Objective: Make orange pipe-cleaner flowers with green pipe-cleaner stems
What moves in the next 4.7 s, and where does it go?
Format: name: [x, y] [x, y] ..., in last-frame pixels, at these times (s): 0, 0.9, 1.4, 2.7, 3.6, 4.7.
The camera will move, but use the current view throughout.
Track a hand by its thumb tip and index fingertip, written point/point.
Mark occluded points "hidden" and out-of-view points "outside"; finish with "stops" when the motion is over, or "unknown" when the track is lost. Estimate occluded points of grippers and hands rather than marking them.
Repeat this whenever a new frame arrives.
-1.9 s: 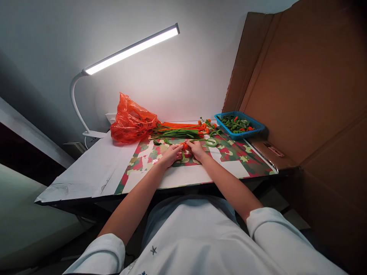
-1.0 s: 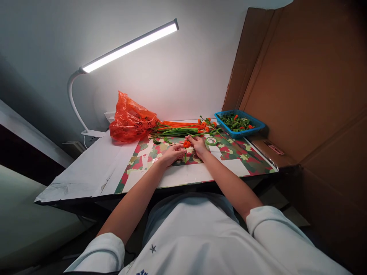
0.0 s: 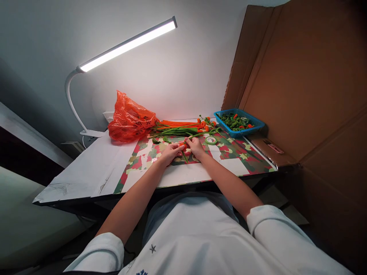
right hand: [183, 136]/[185, 141] [181, 140]/[185, 143] [184, 135]/[186, 141] [187, 140]/[188, 140] [185, 146]/[189, 143] [183, 143]/[189, 142]

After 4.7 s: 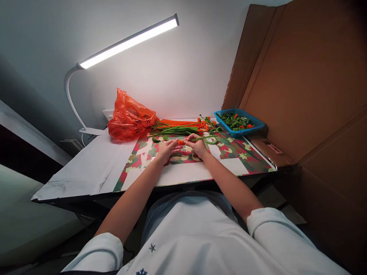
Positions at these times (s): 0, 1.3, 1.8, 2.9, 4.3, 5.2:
left hand: [180, 140]/[180, 142] [183, 149]/[183, 144] [182, 150]/[184, 145] [183, 149]/[181, 147] [181, 148]/[183, 140] [183, 143]/[182, 141]
right hand: [183, 142]/[189, 141] [182, 146]/[182, 146] [182, 149]/[181, 147] [181, 147]/[180, 148] [180, 143]/[180, 147] [184, 137]/[188, 143]

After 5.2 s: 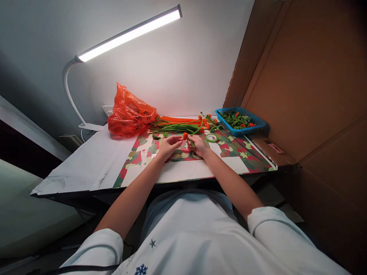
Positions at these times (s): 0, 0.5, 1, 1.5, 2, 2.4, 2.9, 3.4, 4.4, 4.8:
right hand: [184, 134]/[188, 140] [183, 138]/[186, 142] [180, 138]/[186, 143] [179, 140]/[186, 144] [179, 139]/[185, 143] [179, 140]/[184, 144] [182, 136]/[186, 141] [182, 138]/[186, 143] [181, 139]/[184, 143] [182, 142]/[182, 144]

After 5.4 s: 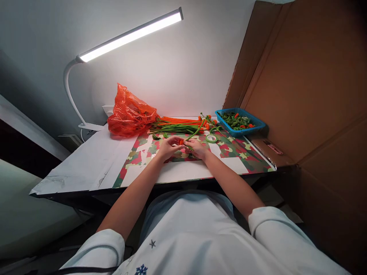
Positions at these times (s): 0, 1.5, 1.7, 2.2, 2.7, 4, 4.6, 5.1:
left hand: [185, 147]/[183, 141] [183, 140]/[181, 141] [179, 136]/[180, 139] [183, 140]/[182, 138] [182, 139]/[181, 140] [186, 146]/[185, 139] stops

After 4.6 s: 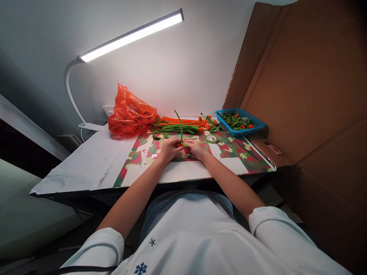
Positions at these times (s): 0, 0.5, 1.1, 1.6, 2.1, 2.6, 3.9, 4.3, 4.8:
left hand: [184, 145]/[182, 146] [184, 145]/[183, 143] [186, 145]/[184, 138] [184, 141]/[183, 137] [184, 142]/[183, 140] [184, 141]/[183, 141] [183, 139]/[180, 141] stops

